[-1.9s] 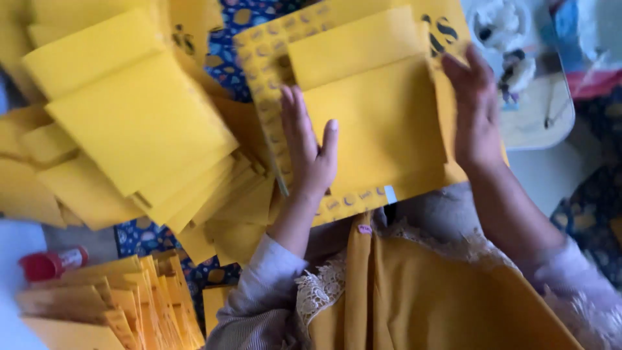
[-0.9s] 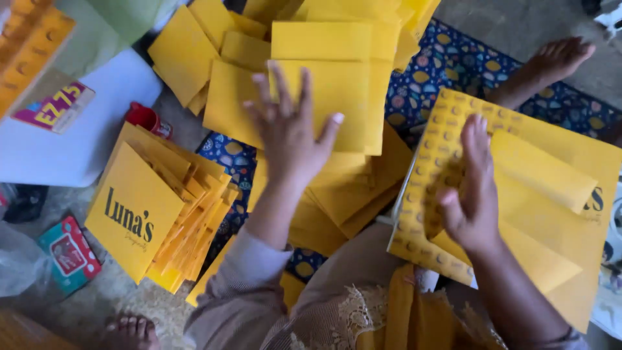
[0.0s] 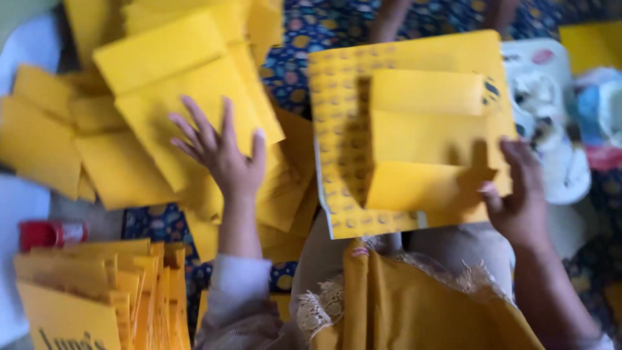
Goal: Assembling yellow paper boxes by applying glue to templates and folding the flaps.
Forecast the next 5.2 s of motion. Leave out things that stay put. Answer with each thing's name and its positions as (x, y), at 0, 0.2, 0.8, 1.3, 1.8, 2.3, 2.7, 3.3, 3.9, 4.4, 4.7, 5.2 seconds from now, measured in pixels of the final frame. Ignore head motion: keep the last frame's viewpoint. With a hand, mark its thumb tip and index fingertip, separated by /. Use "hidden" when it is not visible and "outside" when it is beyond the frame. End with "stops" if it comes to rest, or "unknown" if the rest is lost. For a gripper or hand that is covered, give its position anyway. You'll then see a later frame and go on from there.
yellow paper box template with white inside: (428, 141) (432, 140) (449, 165) (456, 170) (439, 164) (438, 165) (444, 170) (453, 165) (444, 163) (453, 159) (434, 163) (433, 166)
grey cardboard insert: (583, 236) (583, 236) (583, 236) (583, 236) (583, 236) (583, 236) (620, 235) (512, 169) (459, 161) (462, 160) (440, 163) (436, 166)
left hand: (261, 130)/(235, 102) (345, 162)/(346, 147) (443, 142)/(437, 106) (378, 106)/(389, 112) (359, 132)/(369, 96) (421, 235)/(426, 203) (413, 223)/(417, 195) (390, 188)/(389, 152) (413, 205)/(412, 177) (413, 200)/(413, 179) (394, 197)/(399, 171) (392, 193)/(392, 165)
right hand: (481, 182)/(501, 146) (514, 220)/(504, 181) (451, 269)/(453, 231) (468, 256)/(512, 202) (463, 229)/(513, 190) (537, 249)/(548, 239) (621, 286)/outside (461, 228)/(467, 212) (579, 248)/(584, 246) (486, 203)/(493, 183) (473, 191)/(479, 168) (472, 194)/(476, 171)

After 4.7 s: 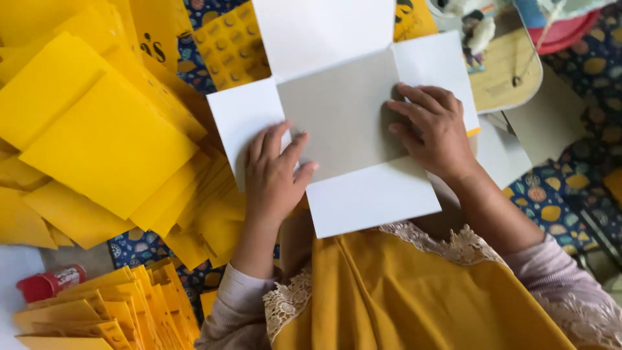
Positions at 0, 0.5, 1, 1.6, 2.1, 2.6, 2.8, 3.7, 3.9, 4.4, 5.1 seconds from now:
yellow paper box template with white inside: (342, 115) (344, 118) (343, 116) (343, 112) (342, 112) (343, 111) (344, 111) (346, 105) (353, 105) stops
grey cardboard insert: (342, 115) (345, 118) (344, 116) (344, 112) (343, 112) (344, 111) (345, 111) (345, 101) (353, 101) stops
glue applicator stick: (536, 44) (536, 44) (536, 44) (536, 44) (536, 44) (536, 44) (536, 44) (536, 44) (536, 44) (552, 27) outside
left hand: (313, 164)/(305, 136) (312, 160)/(300, 132) (309, 162)/(296, 131) (309, 161)/(297, 130) (310, 161)/(299, 129) (311, 160)/(300, 126) (312, 162)/(301, 124) (351, 152)/(355, 131) (359, 154)/(359, 128) stops
right hand: (395, 129)/(392, 103) (396, 133)/(390, 108) (390, 132)/(385, 106) (390, 130)/(395, 99) (391, 130)/(393, 98) (390, 128)/(392, 100) (386, 126)/(388, 99) (388, 123)/(392, 93) (440, 105)/(442, 98) (536, 54)/(544, 58) outside

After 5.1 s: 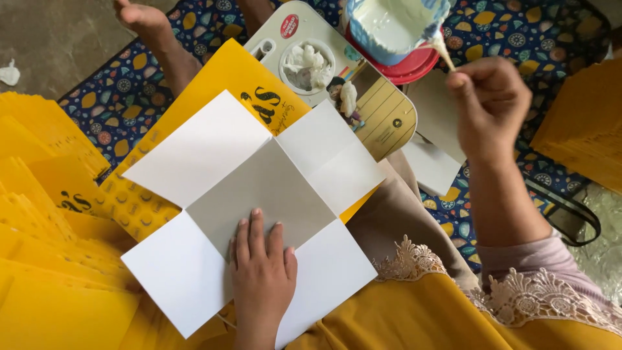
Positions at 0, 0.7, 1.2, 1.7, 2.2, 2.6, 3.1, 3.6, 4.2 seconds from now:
yellow paper box template with white inside: (260, 210) (262, 207) (261, 209) (256, 207) (254, 210) (249, 214) (246, 213) (245, 212) (250, 216)
grey cardboard insert: (260, 204) (262, 203) (260, 204) (255, 202) (253, 209) (248, 212) (244, 211) (243, 209) (250, 214)
glue applicator stick: (444, 53) (402, 38) (405, 30) (398, 46) (345, 125) (308, 184) (302, 196) (268, 149) (278, 192)
left hand: (289, 250)/(277, 228) (288, 249)/(276, 227) (288, 248)/(275, 226) (284, 246)/(271, 224) (280, 244)/(268, 229) (278, 247)/(264, 231) (277, 245)/(261, 228) (275, 245)/(260, 228) (279, 248)/(245, 228)
right hand: (452, 77)/(461, 78) (419, 28)/(414, 20) (431, 15)/(429, 15) (419, 34)/(419, 28) (368, 118)/(365, 116) (325, 171)/(323, 174) (311, 182)/(317, 187) (279, 134)/(285, 142) (290, 178)/(289, 183)

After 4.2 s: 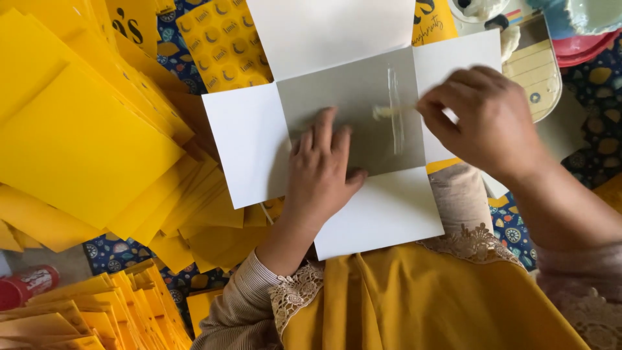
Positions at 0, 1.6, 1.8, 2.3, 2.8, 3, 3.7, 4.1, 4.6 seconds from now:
yellow paper box template with white inside: (352, 121) (370, 117) (371, 120) (376, 123) (373, 120) (363, 118) (364, 125) stops
grey cardboard insert: (352, 119) (370, 117) (371, 120) (376, 123) (373, 120) (363, 118) (364, 125) (356, 145) (365, 127)
glue applicator stick: (396, 110) hidden hidden hidden (504, 56) (354, 106) (342, 161) (309, 108) (351, 94)
left hand: (359, 168)/(344, 130) (327, 139)/(334, 123) (327, 145)/(337, 122) (330, 151)/(325, 112) (328, 156)/(304, 88) (315, 149)/(295, 88) (302, 151)/(295, 89) stops

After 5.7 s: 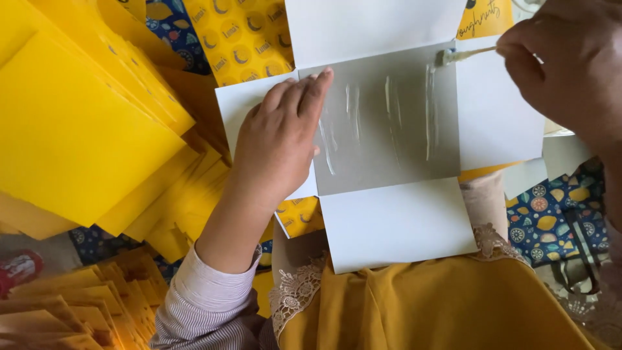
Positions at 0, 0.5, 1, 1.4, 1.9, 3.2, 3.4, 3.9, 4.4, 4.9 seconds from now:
yellow paper box template with white inside: (382, 119) (385, 119) (387, 116) (387, 115) (388, 116) (390, 127) (392, 125) stops
grey cardboard insert: (382, 119) (385, 119) (386, 116) (387, 115) (388, 116) (390, 127) (392, 125) (394, 122) (389, 118) (396, 103)
glue applicator stick: (468, 53) (411, 71) (467, 137) (430, 159) (445, 163) (397, 134) (398, 184) (389, 178) (364, 178) (339, 190)
left hand: (315, 141)/(322, 70) (318, 142)/(327, 69) (315, 143)/(327, 70) (312, 143)/(329, 69) (314, 144)/(322, 70) (310, 143)/(322, 43) (312, 142)/(325, 44) (312, 141)/(319, 53) (313, 145)/(323, 52) (311, 142)/(324, 50)
right hand: (515, 35)/(514, 44) (452, 46)/(460, 56) (508, 129)/(505, 132) (470, 164)/(457, 159) (494, 156)/(486, 155) (444, 115)/(459, 132) (436, 170)/(441, 179) (420, 173)/(419, 172) (401, 169)/(408, 173) (367, 172)/(368, 171)

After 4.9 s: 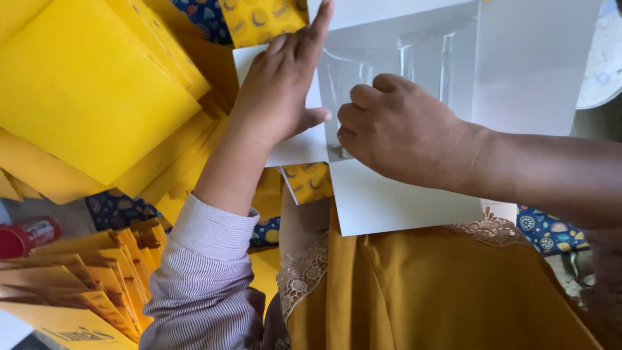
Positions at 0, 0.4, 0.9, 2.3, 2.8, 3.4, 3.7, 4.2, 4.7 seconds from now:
yellow paper box template with white inside: (397, 86) (415, 92) (411, 91) (400, 96) (396, 89) stops
grey cardboard insert: (397, 66) (417, 92) (413, 90) (383, 102) (362, 98) (359, 102) (359, 102) hidden hidden
glue applicator stick: (342, 152) (474, 106) outside outside outside outside outside hidden hidden
left hand: (318, 114)/(326, 9) (335, 123)/(337, 17) (334, 120)/(335, 13) (328, 126)/(331, 22) (327, 126)/(326, 23) (322, 123)/(294, 20) (235, 124)/(230, 86) (380, 119)/(361, 57) (395, 116)/(373, 50)
right hand: (369, 131)/(370, 130) outside outside (463, 97)/(443, 46) (384, 123)/(403, 49) (380, 134)/(397, 49) (379, 132)/(396, 50) (408, 148)/(414, 42) (377, 135)/(394, 52)

